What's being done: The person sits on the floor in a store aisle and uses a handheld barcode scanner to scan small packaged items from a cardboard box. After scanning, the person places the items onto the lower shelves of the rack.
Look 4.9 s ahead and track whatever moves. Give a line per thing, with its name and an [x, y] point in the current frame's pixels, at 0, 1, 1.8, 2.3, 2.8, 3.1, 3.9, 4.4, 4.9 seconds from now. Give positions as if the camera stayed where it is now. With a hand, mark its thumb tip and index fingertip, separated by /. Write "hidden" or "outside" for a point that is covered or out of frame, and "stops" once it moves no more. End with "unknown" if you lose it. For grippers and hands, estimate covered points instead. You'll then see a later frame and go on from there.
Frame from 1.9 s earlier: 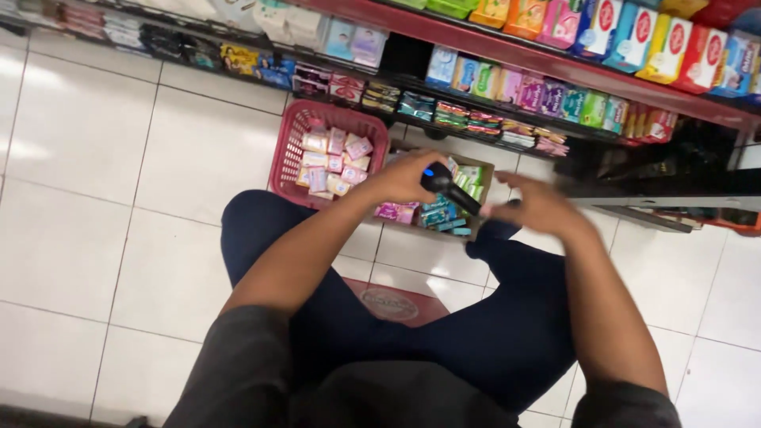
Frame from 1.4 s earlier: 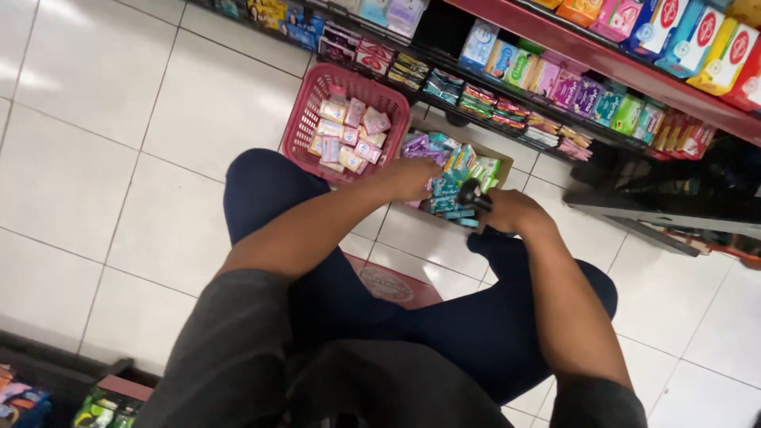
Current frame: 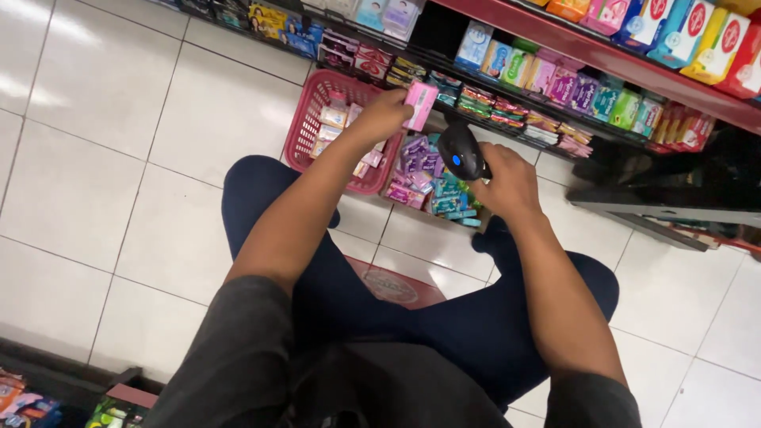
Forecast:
black handheld barcode scanner: [465, 155] [475, 146] [475, 150] [451, 186] [463, 188] [457, 165] [456, 178] [449, 184] [448, 181]
pink soap packet: [420, 105] [437, 110] [436, 111] [463, 141] [468, 151] [479, 140] [581, 93] [577, 87] [575, 85]
left hand: [410, 111]/[420, 105] [433, 122]/[440, 103] [431, 120]/[438, 106] [465, 169]/[454, 134] [458, 178]/[463, 134] [450, 181]/[462, 129] [438, 180]/[451, 153] [434, 184]/[449, 160] [431, 183]/[447, 157]
right hand: [471, 176]/[477, 150] [477, 171]/[487, 148] [476, 170]/[487, 149] [465, 163]/[472, 152] [467, 162]/[465, 161] [476, 153]/[466, 159] [577, 99]/[586, 98] [560, 98]/[571, 90] [560, 94]/[577, 91]

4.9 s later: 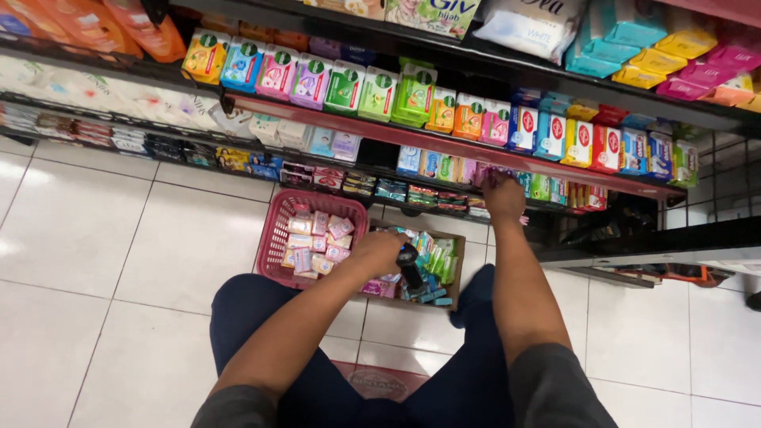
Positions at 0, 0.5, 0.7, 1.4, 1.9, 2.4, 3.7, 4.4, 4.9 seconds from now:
black handheld barcode scanner: [408, 264] [438, 252] [451, 262] [450, 251] [449, 245] [440, 227] [430, 226] [422, 265] [424, 264]
green soap packet: hidden hidden hidden hidden [410, 248] [378, 218] [386, 210] [427, 231] [488, 195]
left hand: [394, 269]/[402, 243] [432, 270]/[437, 236] [422, 273]/[427, 231] [443, 277]/[442, 269] [414, 258]/[405, 253] [369, 210]/[379, 203] [379, 197]/[394, 204] [423, 246]/[423, 228] [425, 261]/[417, 236]
right hand: [484, 177]/[496, 173] [445, 284]/[446, 265] [462, 285]/[464, 267] [459, 271]/[465, 260] [457, 265]/[462, 251] [449, 250]/[451, 224] [435, 245]/[441, 212] [437, 232]/[440, 227] [491, 197]/[491, 198]

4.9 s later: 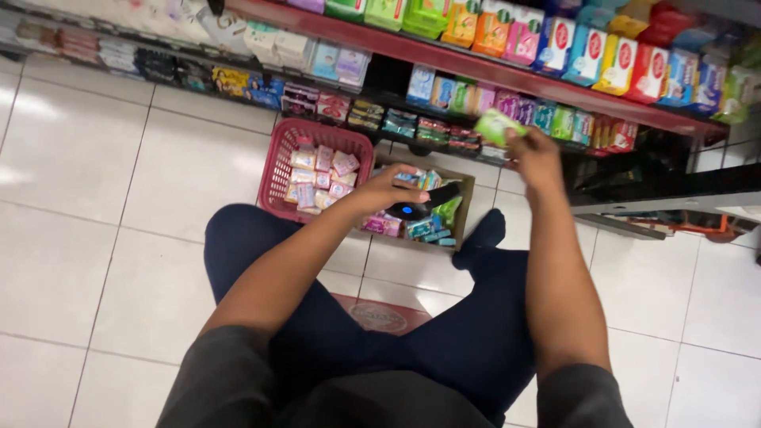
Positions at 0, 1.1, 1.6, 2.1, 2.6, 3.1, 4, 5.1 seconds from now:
black handheld barcode scanner: [422, 203] [419, 201] [420, 202] [420, 203] [414, 189] [416, 193] [413, 192] [442, 196]
green soap packet: [499, 128] [564, 121] [566, 122] [568, 122] [561, 126] stops
left hand: [423, 199]/[417, 174] [418, 194]/[412, 179] [417, 197]/[413, 180] [417, 197]/[412, 181] [413, 178]/[405, 171] [415, 169]/[404, 172] [412, 167]/[401, 157] [399, 150]/[403, 144]
right hand: [502, 132]/[503, 134] [554, 130]/[559, 126] [549, 132]/[552, 134] [541, 130]/[546, 129] [535, 130]/[556, 120] [428, 208]/[422, 187] [431, 210]/[430, 205] [458, 217]/[455, 192]

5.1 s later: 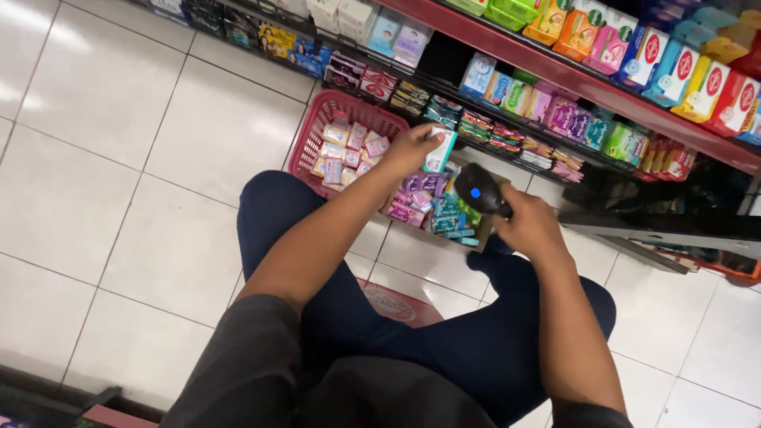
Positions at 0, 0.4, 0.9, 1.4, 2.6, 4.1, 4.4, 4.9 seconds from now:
black handheld barcode scanner: [483, 193] [475, 194] [467, 193] [439, 215] [459, 187] [452, 188] stops
white and teal soap packet: [439, 150] [437, 148] [439, 153] [460, 172] [630, 162] [645, 162] [641, 155] [634, 146]
left hand: [443, 137]/[447, 132] [440, 135]/[445, 128] [448, 128]/[452, 136] [453, 147]/[462, 155] [458, 193]/[448, 176] [450, 192]/[437, 173] [449, 192]/[433, 170] [450, 192]/[437, 176]
right hand: [496, 217]/[498, 190] [492, 217]/[490, 194] [481, 190]/[492, 181] [453, 203]/[457, 189] [618, 160]/[601, 164] [619, 168]/[618, 171] [596, 161]/[629, 154] [591, 164]/[622, 162]

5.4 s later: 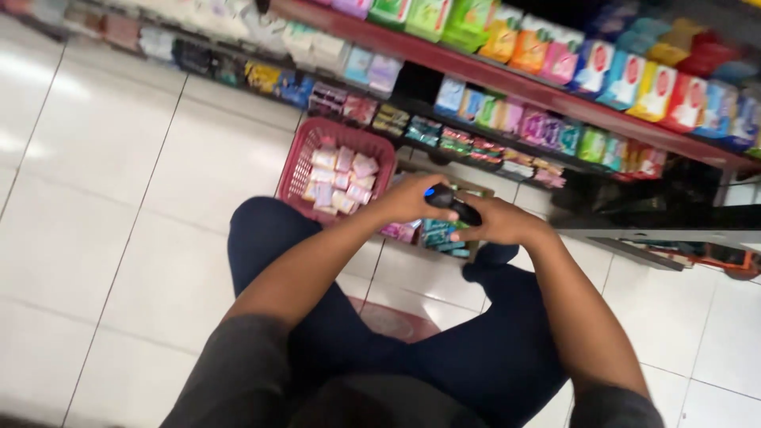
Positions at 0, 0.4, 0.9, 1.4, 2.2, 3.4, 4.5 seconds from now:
black handheld barcode scanner: [451, 202] [470, 226] [461, 204] [456, 200] [456, 193] [433, 209] [416, 220]
teal soap packet: hidden hidden hidden hidden [387, 158] [390, 159] [425, 182]
left hand: [452, 221]/[446, 190] [422, 189]/[413, 170] [409, 234]/[408, 224] [404, 214]/[402, 210] [380, 145]/[390, 136] [376, 134]/[404, 149] [419, 171]/[419, 162]
right hand: [455, 237]/[449, 188] [481, 240]/[488, 230] [474, 222]/[479, 202] [467, 218]/[471, 196] [466, 224]/[473, 194] [439, 232]/[441, 205] [429, 232]/[423, 193]

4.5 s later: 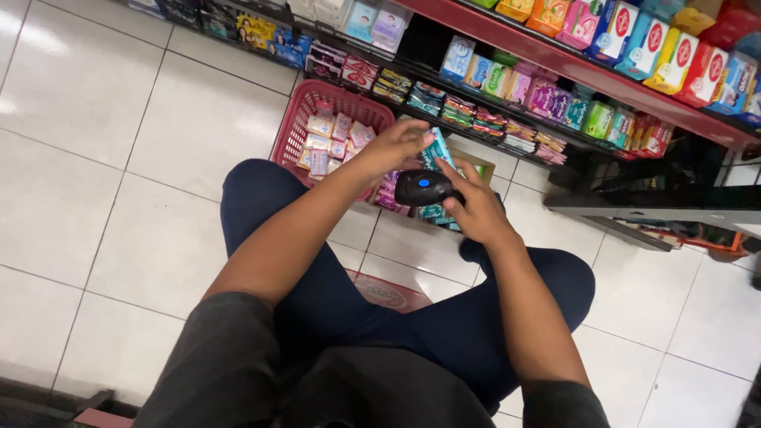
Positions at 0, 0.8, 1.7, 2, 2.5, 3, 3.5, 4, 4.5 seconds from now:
black handheld barcode scanner: [426, 188] [445, 175] [428, 186] stops
teal soap packet: [436, 150] [487, 137] [596, 146] [598, 142] [602, 129] [585, 120] [581, 116] [583, 115] [578, 108]
left hand: [431, 137]/[430, 129] [432, 202]/[444, 156] [413, 206]/[423, 172] stops
right hand: [439, 200]/[434, 161] [479, 159]/[483, 139] [598, 157]/[599, 152] [586, 156]/[601, 152] [596, 140]/[613, 139] [598, 131]/[602, 114] [555, 136]/[591, 101] [556, 137]/[565, 120] [561, 132]/[572, 118]

